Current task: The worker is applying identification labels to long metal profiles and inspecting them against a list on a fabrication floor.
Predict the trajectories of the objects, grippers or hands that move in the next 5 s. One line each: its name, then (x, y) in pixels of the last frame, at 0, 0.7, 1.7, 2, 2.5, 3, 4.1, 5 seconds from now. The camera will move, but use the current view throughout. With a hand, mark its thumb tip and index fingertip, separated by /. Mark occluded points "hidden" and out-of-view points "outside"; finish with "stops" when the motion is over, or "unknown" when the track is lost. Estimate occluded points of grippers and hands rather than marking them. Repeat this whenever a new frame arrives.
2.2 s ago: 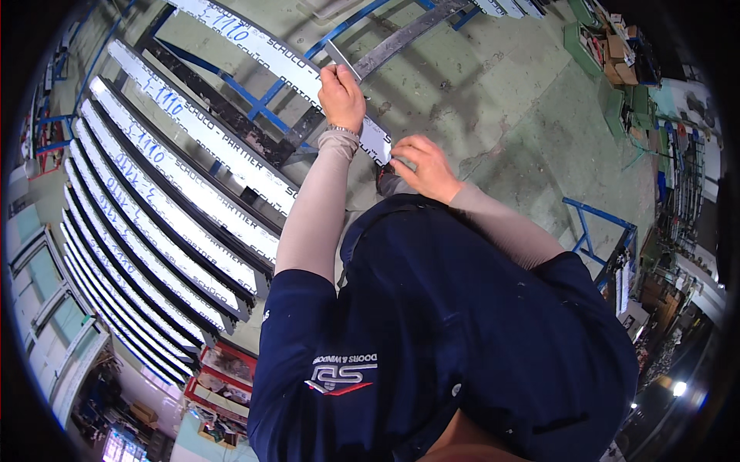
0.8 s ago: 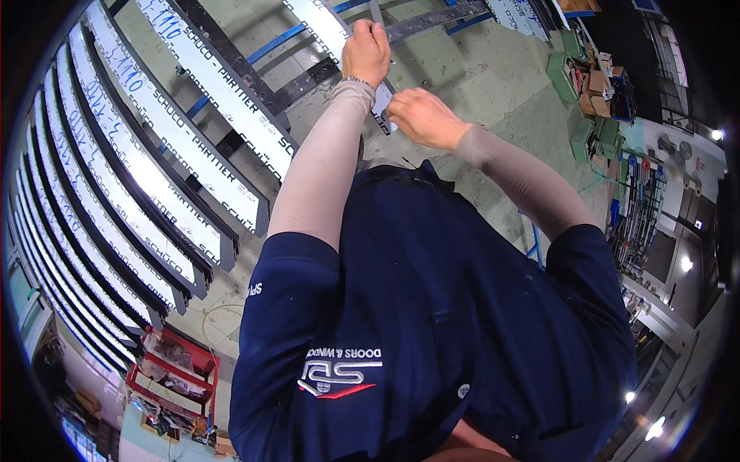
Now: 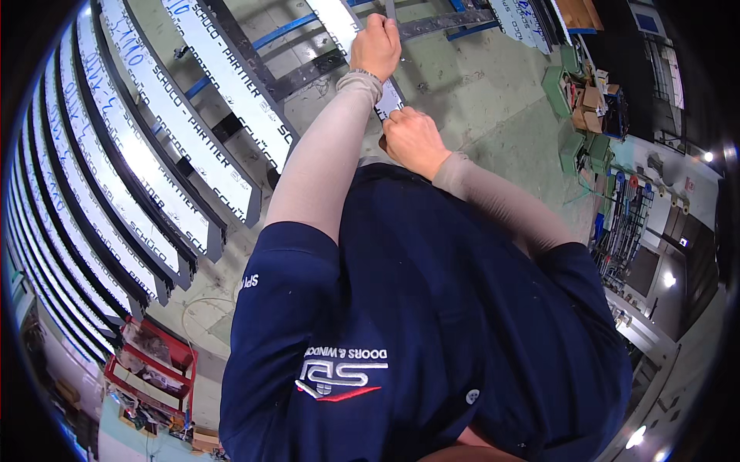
right hand: (386, 139)/(392, 136) (377, 124)/(380, 119) (398, 121)/(395, 120) (397, 135)/(400, 136) (397, 135)/(397, 130) (399, 134)/(400, 129) (406, 129)/(400, 122) (398, 120)/(401, 116)

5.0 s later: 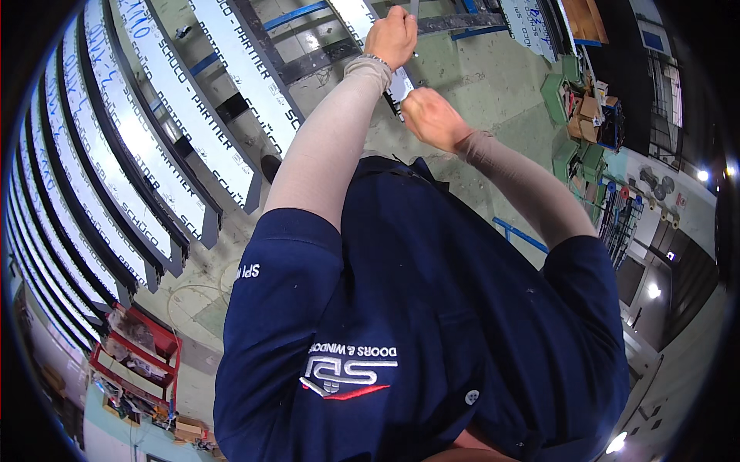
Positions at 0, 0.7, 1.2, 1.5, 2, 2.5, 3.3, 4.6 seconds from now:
thin flat metal blade: (414, 9) (414, 10) (414, 10) (416, 10) (414, 11) (399, 67) (392, 93) (396, 92)

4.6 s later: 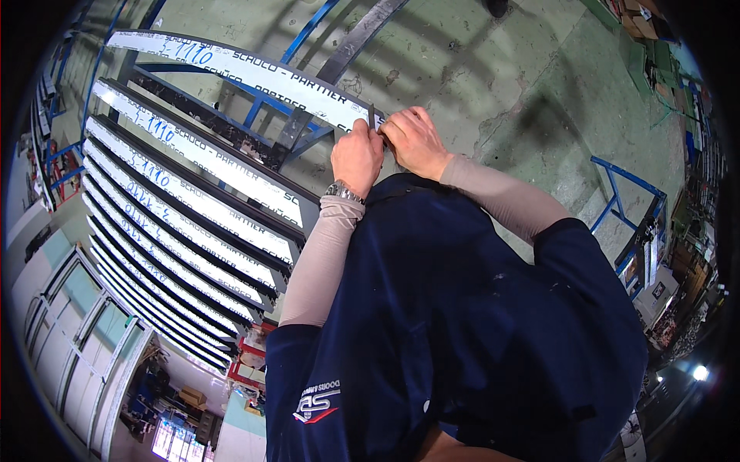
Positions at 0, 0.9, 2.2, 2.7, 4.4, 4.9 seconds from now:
thin flat metal blade: (372, 119) (315, 126) (318, 160) (580, 148) (673, 61) hidden
left hand: (374, 130)/(363, 138) (283, 117)/(305, 114) (311, 170)/(326, 179) (560, 125)/(553, 136) unknown
right hand: (388, 137)/(385, 132) (342, 147)/(341, 141) (352, 155)/(360, 128) (584, 143)/(573, 140) (674, 58)/(671, 58) unknown

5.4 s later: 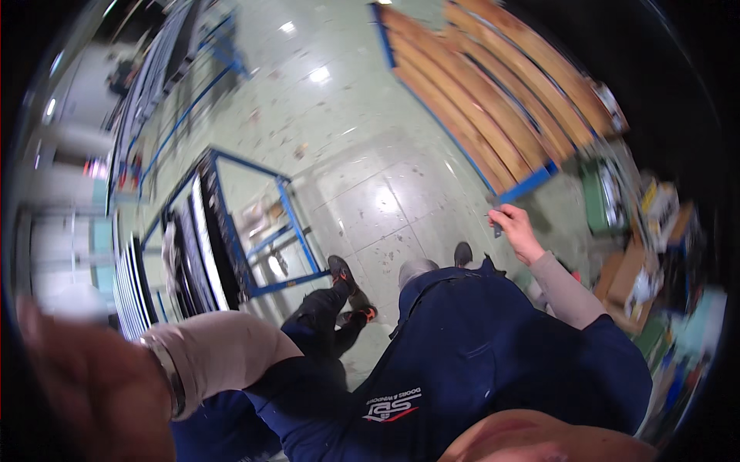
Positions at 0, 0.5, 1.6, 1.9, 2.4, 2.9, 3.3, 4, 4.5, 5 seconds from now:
thin flat metal blade: (495, 223) hidden (221, 90) (187, 108) (157, 142) (140, 155) (131, 186) (127, 235) (125, 244) (138, 261)
right hand: (491, 213)/(490, 220) (331, 87)/(336, 85) (219, 93)/(223, 93) (186, 111)/(190, 110) (156, 144)/(159, 143) (140, 156)/(141, 156) (131, 188)/(133, 187) (126, 236)/(128, 234) (123, 242)/(124, 241) (137, 256)/(139, 256)

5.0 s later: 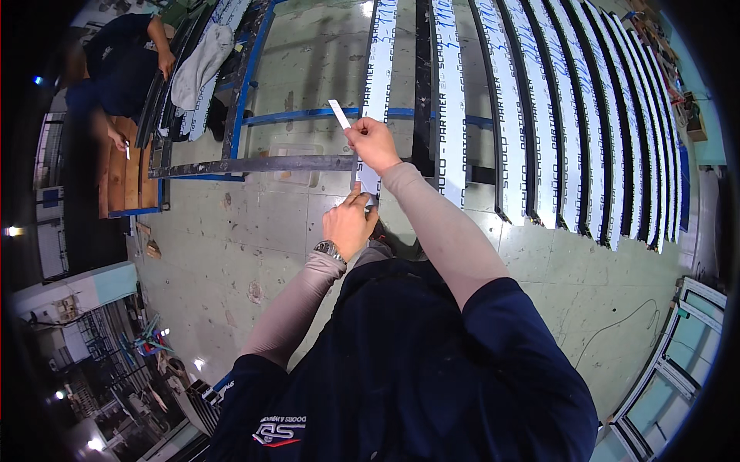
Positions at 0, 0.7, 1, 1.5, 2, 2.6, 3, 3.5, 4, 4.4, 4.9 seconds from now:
left hand: (372, 210)/(365, 198) (368, 210)/(363, 210) (367, 211)/(363, 210) (367, 211)/(362, 213) (369, 212)/(364, 207) (348, 204)/(346, 197) (350, 199)/(345, 196) (351, 198)/(346, 199) (353, 201)/(347, 197) (362, 205)/(360, 202) (371, 211)/(365, 212)

